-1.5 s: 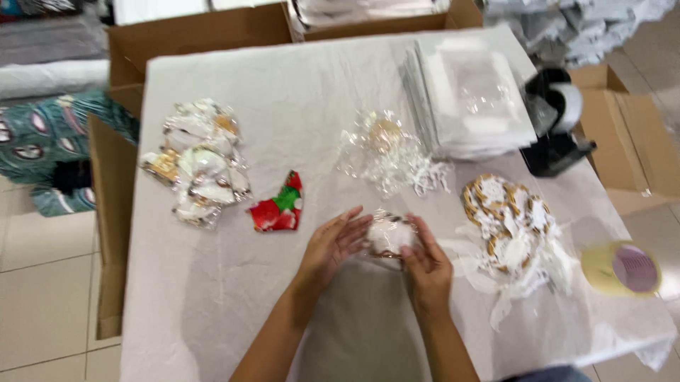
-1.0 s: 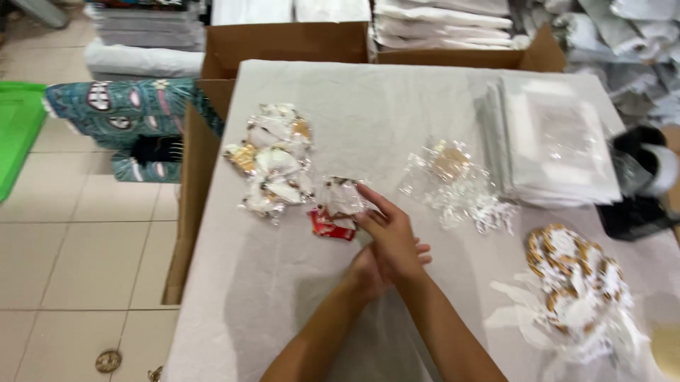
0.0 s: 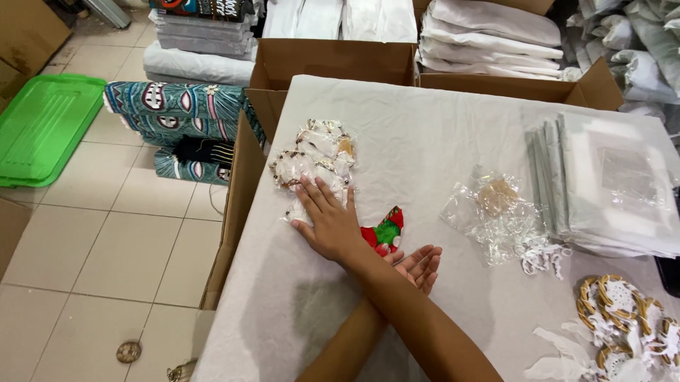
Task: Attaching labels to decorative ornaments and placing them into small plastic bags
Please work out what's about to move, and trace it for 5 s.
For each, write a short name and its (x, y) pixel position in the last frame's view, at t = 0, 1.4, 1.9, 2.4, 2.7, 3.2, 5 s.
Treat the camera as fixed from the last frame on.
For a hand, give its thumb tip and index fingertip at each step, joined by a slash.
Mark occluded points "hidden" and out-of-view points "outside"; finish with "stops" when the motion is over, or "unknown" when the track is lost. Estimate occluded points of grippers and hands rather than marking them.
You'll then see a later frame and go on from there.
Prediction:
ornament in a clear bag: (300, 170) (356, 150) stops
red and green floral cloth: (385, 235) (385, 235) (385, 235) (385, 235) (440, 238) (354, 227) (347, 246)
left hand: (402, 253)/(430, 248) (385, 234)/(405, 232) (375, 226)/(392, 222) (364, 216)/(378, 213) (418, 238)/(403, 224) (334, 227)/(338, 217) (373, 216)/(375, 209)

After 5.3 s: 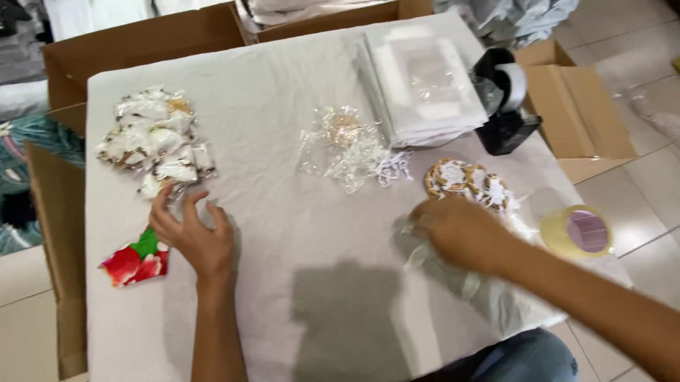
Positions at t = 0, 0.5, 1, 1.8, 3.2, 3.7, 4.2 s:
white feathered dreamcatcher: (450, 175) (448, 179) (469, 141) (376, 188) (321, 222) (323, 222) (311, 214)
left hand: (209, 208)/(206, 201) (235, 205)/(236, 199) (242, 203)/(244, 197) (312, 214)/(330, 196) (311, 211)/(320, 209) (320, 210)/(328, 208) (303, 201)/(311, 197)
right hand: (424, 231)/(412, 228) (447, 200)/(449, 176) (481, 144)/(482, 136) (393, 185)/(388, 175) (366, 221)/(359, 220) (353, 223)/(346, 219) (367, 232)/(362, 223)

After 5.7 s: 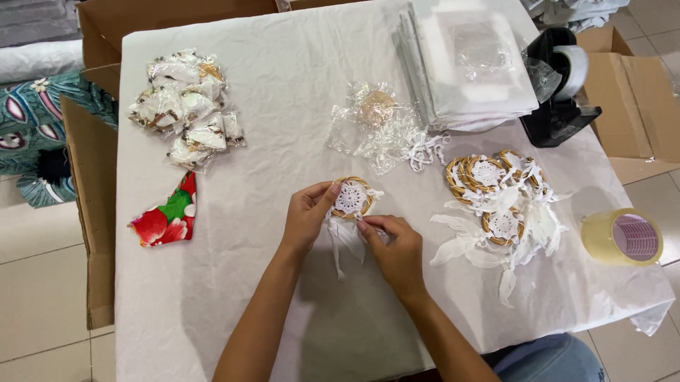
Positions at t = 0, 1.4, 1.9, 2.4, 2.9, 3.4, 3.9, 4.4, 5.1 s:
bunch of small clear plastic bags: (372, 128) (372, 128) (372, 128) (372, 128) (372, 128) (372, 128) (372, 120) (353, 102) (313, 114)
right hand: (358, 222)/(361, 220) (380, 238)/(373, 236) (336, 230)/(339, 223) (348, 240)/(343, 232) (348, 230)/(347, 227) (356, 279)/(360, 269) (371, 164)/(340, 137) (345, 127)/(337, 122) (368, 126)/(376, 104)

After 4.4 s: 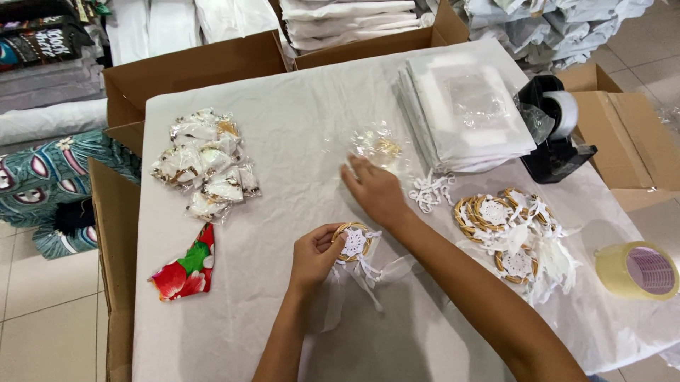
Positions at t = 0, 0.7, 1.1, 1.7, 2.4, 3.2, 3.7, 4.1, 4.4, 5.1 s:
white feathered dreamcatcher: (353, 242) (354, 239) (350, 239) (354, 240) (354, 242) (351, 242) (358, 237) (359, 237) (364, 241) (367, 240)
bunch of small clear plastic bags: (359, 150) (322, 163) stops
yellow-brown barcode label: hidden hidden hidden (388, 156) (398, 196) (377, 227) (361, 234) (362, 236) (365, 242) (370, 237)
left hand: (347, 236)/(350, 226) (348, 235)/(349, 224) (345, 234)/(347, 223) (349, 235)/(347, 224) (347, 236)/(347, 222) (343, 234)/(347, 225) (339, 224)/(349, 220) (352, 229)/(350, 220) (357, 232)/(354, 223) (357, 236)/(357, 220)
right hand: (352, 173)/(344, 169) (373, 169)/(380, 148) (393, 151)/(394, 141) (382, 170)/(386, 157) (415, 206)/(410, 205) (379, 234)/(380, 235) (370, 239)/(359, 260) (367, 240)/(372, 248) (371, 238)/(379, 219) (375, 234)/(380, 220)

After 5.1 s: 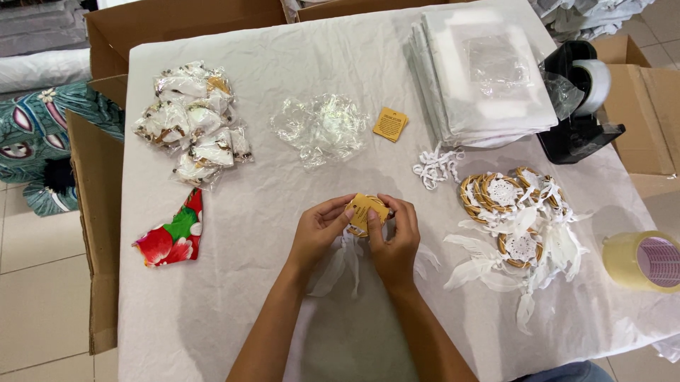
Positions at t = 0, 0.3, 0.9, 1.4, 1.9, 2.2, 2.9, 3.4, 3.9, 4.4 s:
white string loop: hidden hidden (426, 180) (433, 189) (438, 195) (440, 194) (428, 196) (407, 204) (408, 200) (405, 205)
right hand: (373, 210)/(380, 195) (370, 213)/(376, 196) (424, 212)/(418, 192) (428, 196)/(440, 194) (441, 203)/(447, 195) (443, 205)/(445, 183) (420, 210)/(445, 170) (403, 213)/(415, 185) (410, 204)/(406, 198) (419, 206)/(420, 202)

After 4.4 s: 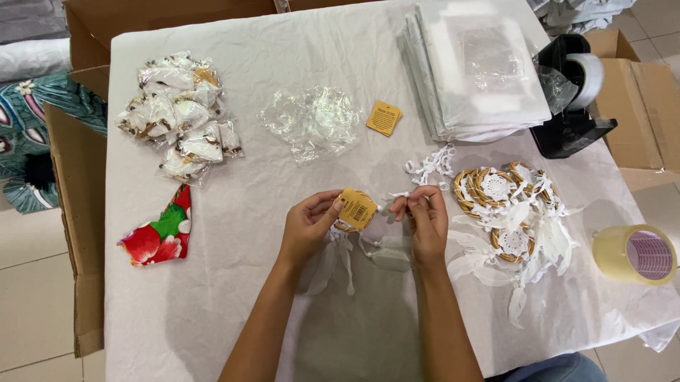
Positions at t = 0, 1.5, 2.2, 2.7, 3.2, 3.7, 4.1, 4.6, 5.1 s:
white string loop: (398, 199) (411, 197) (405, 200) (405, 191) (386, 205) (388, 211) (382, 200) (376, 197) (367, 206)
right hand: (413, 200)/(414, 196) (408, 207)/(406, 174) (404, 200)/(413, 175) (407, 192)/(399, 194) (379, 203)/(377, 187) (385, 209)/(390, 207) (390, 200)/(390, 196) (381, 201)/(380, 194) (364, 204)/(365, 201)

